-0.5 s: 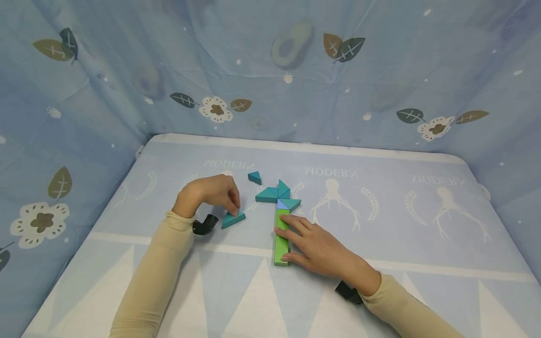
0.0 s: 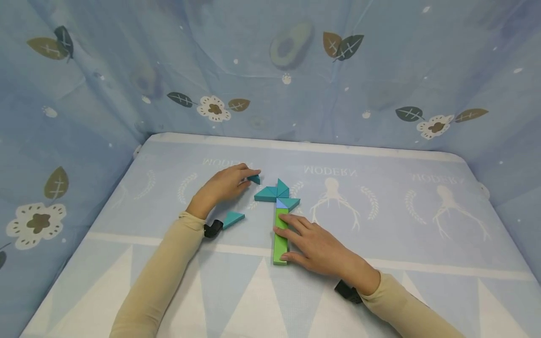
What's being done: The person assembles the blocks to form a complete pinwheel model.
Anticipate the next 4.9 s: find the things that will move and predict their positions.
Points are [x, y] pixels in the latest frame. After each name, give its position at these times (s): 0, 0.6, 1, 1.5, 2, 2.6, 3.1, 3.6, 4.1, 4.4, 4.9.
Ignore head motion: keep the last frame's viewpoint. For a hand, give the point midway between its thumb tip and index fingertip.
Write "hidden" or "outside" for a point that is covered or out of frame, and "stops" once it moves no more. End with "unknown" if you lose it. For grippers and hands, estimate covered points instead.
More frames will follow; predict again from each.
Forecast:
small teal triangular block: [254, 179] [241, 199] [248, 204] [252, 206] [253, 205] [257, 208] [257, 207] [268, 203] stops
left hand: [252, 179] [235, 198] [242, 205] [246, 208] [247, 207] [254, 210] [254, 210] [261, 212] [266, 211] [267, 211] [259, 205]

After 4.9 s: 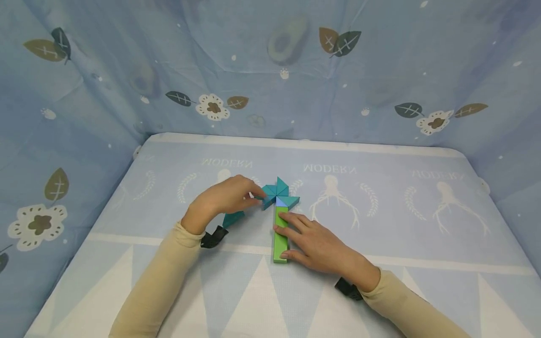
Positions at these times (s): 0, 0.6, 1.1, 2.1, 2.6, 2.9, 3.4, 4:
large teal triangular block: [232, 218] [235, 217] [257, 218] [268, 212] [271, 208] [272, 208] [271, 207] hidden
left hand: [258, 203] [227, 221] [249, 222] [258, 227] [264, 225] stops

